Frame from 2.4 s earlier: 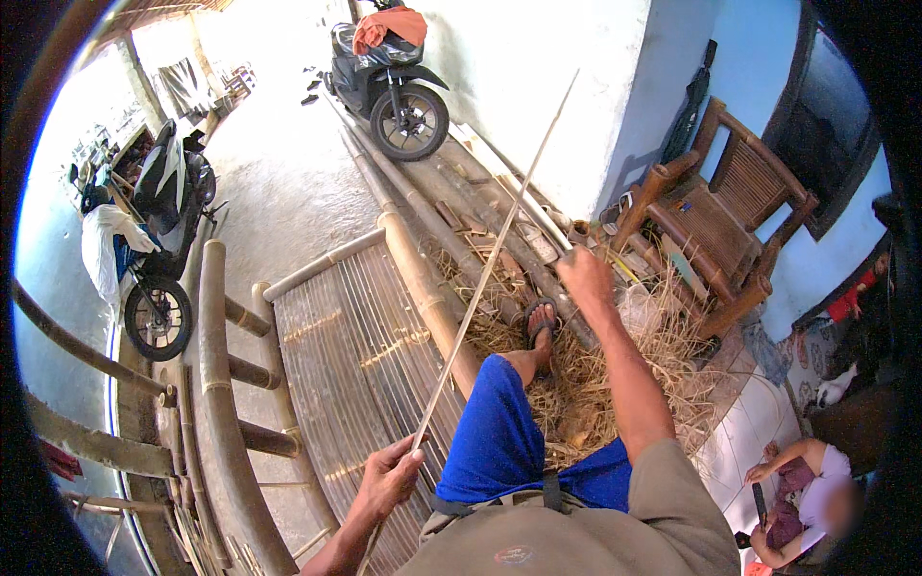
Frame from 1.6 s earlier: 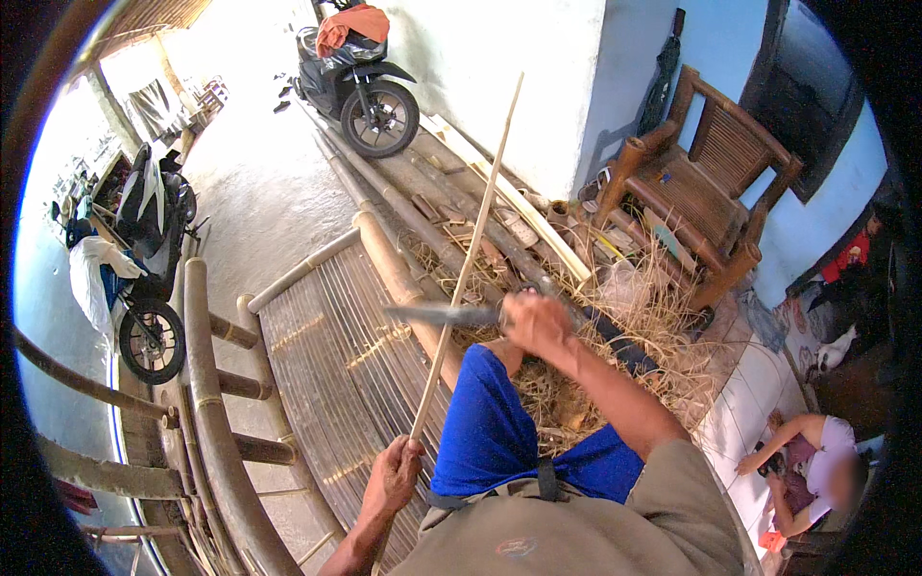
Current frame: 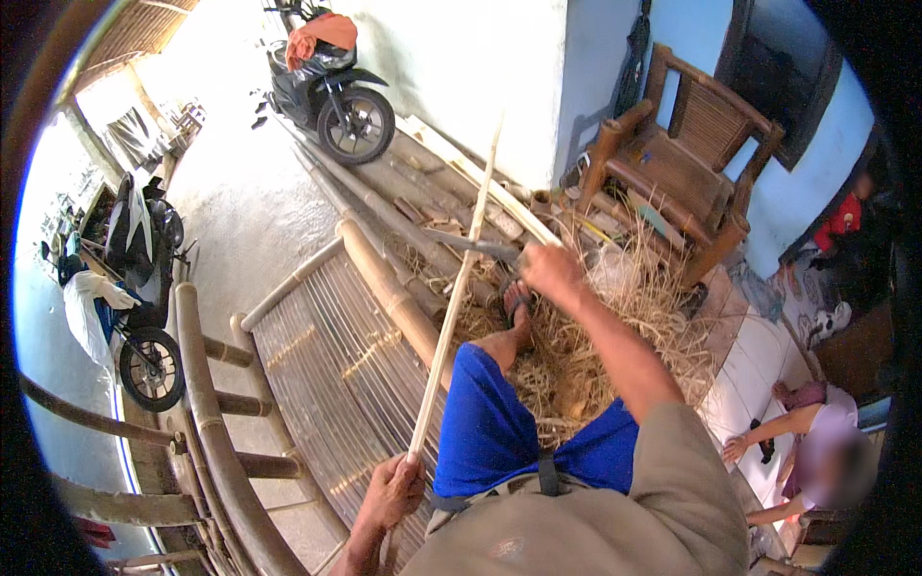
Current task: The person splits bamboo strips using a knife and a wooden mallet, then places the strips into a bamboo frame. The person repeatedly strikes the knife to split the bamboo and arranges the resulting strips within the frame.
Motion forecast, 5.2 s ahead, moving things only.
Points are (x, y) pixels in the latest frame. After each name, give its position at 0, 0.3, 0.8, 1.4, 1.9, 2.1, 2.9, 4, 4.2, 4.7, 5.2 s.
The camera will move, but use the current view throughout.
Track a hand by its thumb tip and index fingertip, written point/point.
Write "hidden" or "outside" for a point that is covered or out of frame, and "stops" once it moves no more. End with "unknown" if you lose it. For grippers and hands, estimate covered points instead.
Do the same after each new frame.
long thin bamboo strip: (445, 338) (447, 317) (457, 341) (475, 343) (447, 349) (436, 369) (457, 369) (460, 356) (456, 369) (466, 377) (463, 387)
large knife with wooden handle: (493, 249) (489, 276) (524, 232) (511, 259) (448, 315) (446, 340) (529, 257) (493, 316) (453, 384) (528, 310) (555, 285)
left hand: (410, 454)/(414, 481) (404, 459)/(410, 483) (400, 476)/(402, 497) (405, 485)/(401, 509) (425, 422)/(440, 434) (433, 390)/(445, 395) (435, 433)/(445, 429) (449, 394)/(451, 387) (451, 388)/(457, 398) (446, 417)/(454, 412) (441, 413)/(455, 408)
right hand: (519, 281)/(526, 282) (526, 271)/(536, 265) (545, 256)/(553, 257) (505, 283)/(510, 287) (448, 343)/(456, 351) (467, 356)/(479, 351) (544, 272)/(551, 266) (514, 328)/(523, 321) (488, 390)/(496, 384) (538, 331)/(547, 326) (545, 314)/(546, 318)

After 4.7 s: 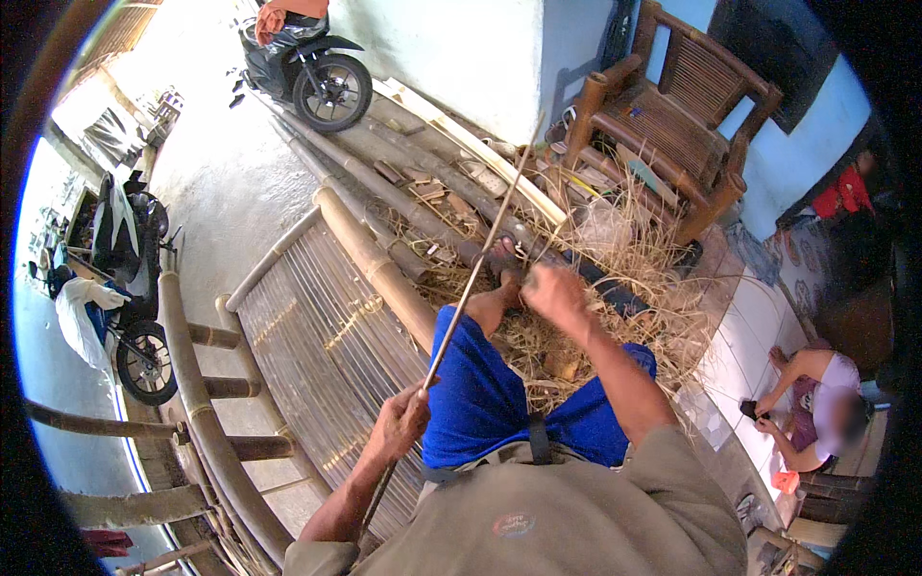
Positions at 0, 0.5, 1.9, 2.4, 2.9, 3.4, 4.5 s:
long thin bamboo strip: (447, 343) (444, 354) (446, 325) (473, 340) (456, 336) (453, 328) (429, 354)
large knife with wooden handle: (511, 269) (539, 243) (460, 336) (515, 277) (453, 350) (493, 275) (609, 248)
left hand: (427, 386)/(437, 380) (422, 382)/(438, 375) (428, 377)/(435, 360) (437, 418)/(434, 388) (453, 361)/(457, 360) (441, 376)/(444, 371) (388, 438)/(389, 439)
right hand: (522, 291)/(532, 286) (529, 273)/(530, 277) (503, 326)/(516, 314) (497, 302)/(500, 309) (482, 363)/(495, 354) (527, 291)/(535, 286) (598, 261)/(603, 269)

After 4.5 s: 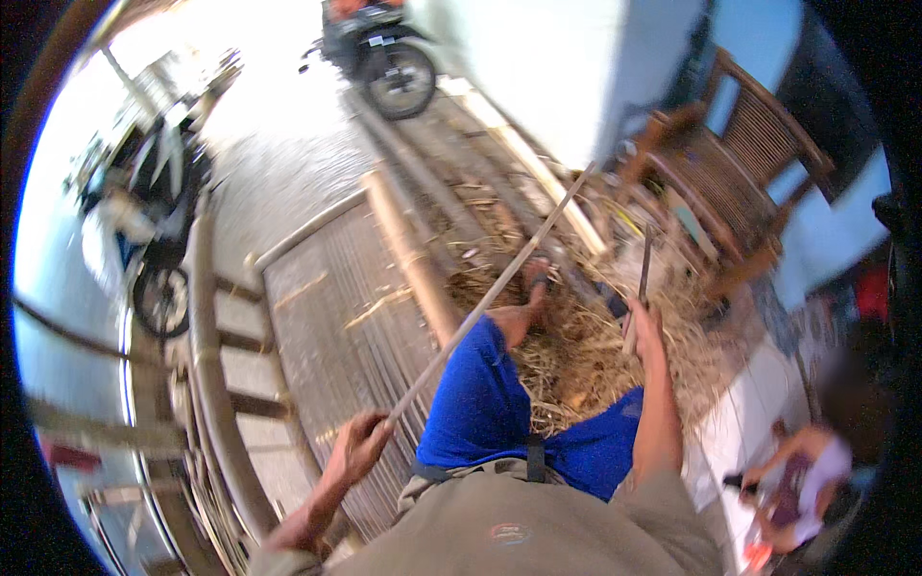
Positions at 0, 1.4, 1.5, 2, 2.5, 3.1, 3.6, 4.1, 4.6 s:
long thin bamboo strip: (447, 353) (325, 465) (327, 468) (329, 479) (327, 487) (342, 446) (381, 403) (377, 344) (380, 343)
large knife with wooden handle: (641, 288) (415, 350) (417, 350) (422, 349) (420, 350) (407, 348) (367, 296) (384, 355) (399, 274)
left hand: (388, 425)/(388, 426) (348, 498)/(333, 488) (348, 500)/(333, 490) (346, 507)/(334, 497) (339, 506)/(328, 495) (352, 470)/(351, 467) (383, 482)/(393, 484) (377, 356)/(390, 351) (379, 374)/(390, 362)
right hand: (628, 298)/(631, 307) (414, 364)/(424, 369) (415, 361)/(426, 368) (419, 359)/(429, 366) (419, 360)/(428, 366) (403, 363)/(418, 369) (365, 314)/(373, 324) (428, 348)/(430, 332) (429, 287)/(442, 278)

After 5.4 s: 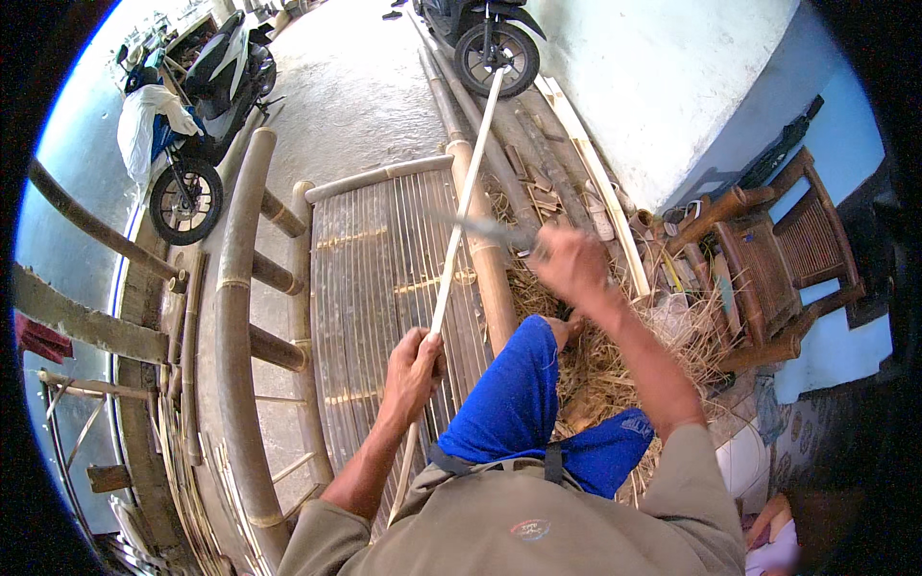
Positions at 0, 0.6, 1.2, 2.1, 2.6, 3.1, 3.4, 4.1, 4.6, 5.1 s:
long thin bamboo strip: (439, 310) (456, 309) (463, 299) (465, 299) (459, 284) (448, 314) (451, 300) (449, 323) (389, 338) (304, 345)
large knife with wooden handle: (501, 233) (471, 290) (531, 185) (488, 206) (459, 276) (613, 173) (449, 292) (570, 162) (573, 190) (489, 331)
left hand: (432, 335)/(440, 345) (453, 327)/(460, 318) (446, 345)/(461, 337) (464, 329)/(470, 333) (464, 280)/(467, 302) (449, 328)/(461, 332) (454, 300)/(456, 309) (442, 359)/(456, 352) (382, 362)/(389, 352) (309, 344)/(301, 325)
right hand: (537, 252)/(552, 244) (509, 293)/(524, 288) (561, 216)/(571, 210) (482, 247)/(486, 253) (506, 278)/(519, 269) (606, 198)/(617, 200) (501, 293)/(505, 289) (578, 190)/(588, 187) (570, 205)/(583, 211) (482, 347)/(491, 352)

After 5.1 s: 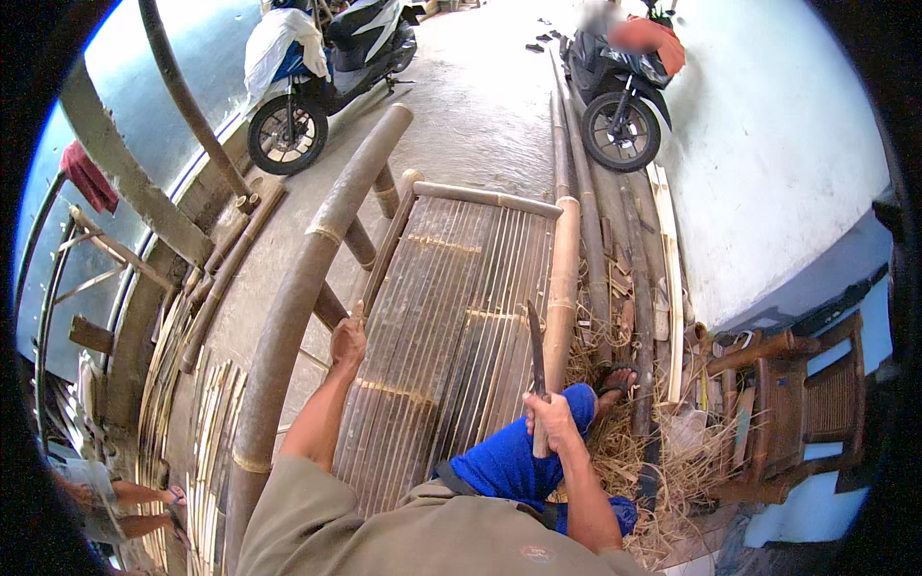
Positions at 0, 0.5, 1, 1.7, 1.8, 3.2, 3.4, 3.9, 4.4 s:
long thin bamboo strip: (356, 320) (380, 301) (385, 291) (389, 300) (403, 308) hidden (699, 309) (572, 366) (587, 383)
large knife with wooden handle: (539, 382) (541, 379) (530, 375) (537, 378) (544, 379) (597, 507) (580, 524) (590, 499) (605, 482)
left hand: (361, 320)/(361, 301) (382, 299)/(384, 286) (389, 287)/(389, 275) (393, 297)/(391, 286) (404, 302)/(404, 296) (872, 350)/(875, 331) (734, 382)/(733, 367) (602, 430)/(601, 427) (601, 434)/(609, 432)
right hand: (527, 393)/(532, 401) (532, 394)/(534, 403) (524, 394)/(528, 400) (528, 392)/(531, 401) (531, 394)/(533, 403) (586, 501)/(574, 500) (572, 516)/(560, 520) (578, 505)/(576, 511) (592, 476)/(600, 480)

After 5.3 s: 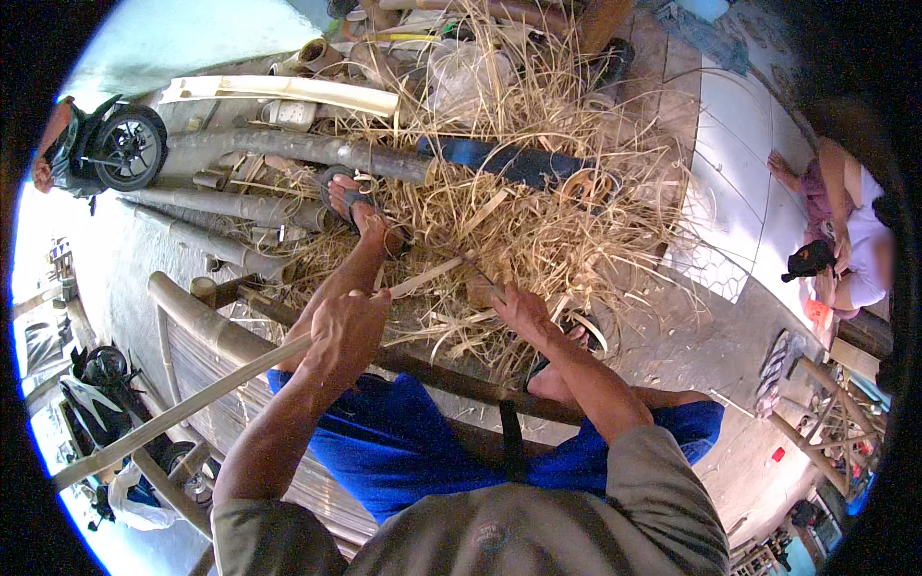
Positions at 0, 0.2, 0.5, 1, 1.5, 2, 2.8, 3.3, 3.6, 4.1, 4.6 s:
long thin bamboo strip: (274, 356) (282, 362) (286, 370) (284, 368) (288, 369) (271, 363) (265, 418) (268, 457) (288, 470) (290, 494) (348, 510)
large knife with wooden handle: (490, 285) (439, 300) (464, 293) (495, 273) (474, 289) (532, 295) (445, 367) hidden hidden hidden hidden
left hand: (373, 316)/(379, 302) (375, 316)/(377, 302) (377, 322)/(378, 309) (378, 320)/(381, 307) (378, 319)/(380, 306) (355, 319)/(361, 305) (283, 246)/(285, 240) (243, 374)/(226, 361) (275, 474)/(275, 475) (305, 506)/(303, 496) (389, 526)/(379, 523)
right hand: (492, 300)/(509, 286) (468, 305)/(482, 286) (471, 308)/(479, 292) (489, 297)/(497, 285) (499, 315)/(508, 296) (529, 305)/(543, 293) (268, 435)/(267, 413) (252, 329)/(254, 337) (221, 315)/(228, 327) (283, 396)/(293, 399) (290, 394)/(298, 394)

